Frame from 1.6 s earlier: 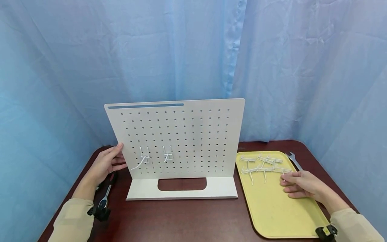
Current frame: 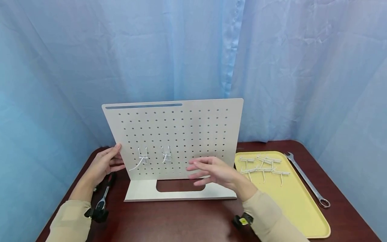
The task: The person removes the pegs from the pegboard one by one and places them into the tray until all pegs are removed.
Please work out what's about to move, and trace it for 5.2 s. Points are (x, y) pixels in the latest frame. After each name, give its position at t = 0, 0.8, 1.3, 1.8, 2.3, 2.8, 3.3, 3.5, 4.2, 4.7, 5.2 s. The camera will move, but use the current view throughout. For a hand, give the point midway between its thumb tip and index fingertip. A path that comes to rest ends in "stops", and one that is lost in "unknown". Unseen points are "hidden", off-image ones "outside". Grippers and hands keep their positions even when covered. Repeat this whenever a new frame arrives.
long white peg hook: (166, 157) (166, 156) (165, 157) (165, 156) (165, 156) (165, 157) (173, 158) (180, 158) (215, 159) (255, 169) (254, 177)
right hand: (195, 162) (166, 159) (165, 158) (163, 159) (163, 161) (164, 162) (172, 164) (179, 163) (214, 165) (253, 174) (255, 182)

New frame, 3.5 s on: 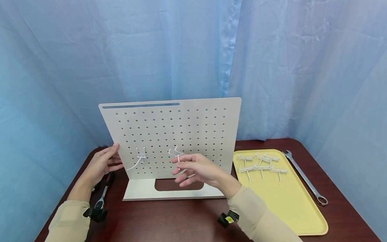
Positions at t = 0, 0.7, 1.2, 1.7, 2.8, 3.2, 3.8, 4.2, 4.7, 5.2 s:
long white peg hook: (178, 157) (213, 158) (253, 168) (253, 175) (253, 182) stops
right hand: (178, 163) (213, 165) (251, 173) (254, 181) (255, 184) (257, 183) (249, 173) (227, 167) (198, 163) (168, 161)

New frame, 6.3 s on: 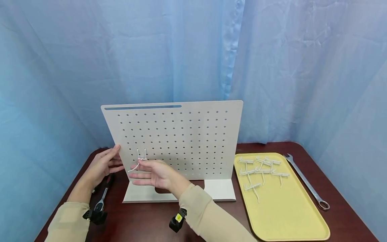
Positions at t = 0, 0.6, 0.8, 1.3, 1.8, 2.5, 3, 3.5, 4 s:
long white peg hook: (140, 161) (141, 161) (140, 161) (139, 161) (146, 164) (164, 157) (197, 154) (243, 164) (267, 176)
right hand: (140, 161) (139, 162) (138, 162) (137, 164) (144, 169) (164, 163) (196, 159) (241, 167) (266, 179)

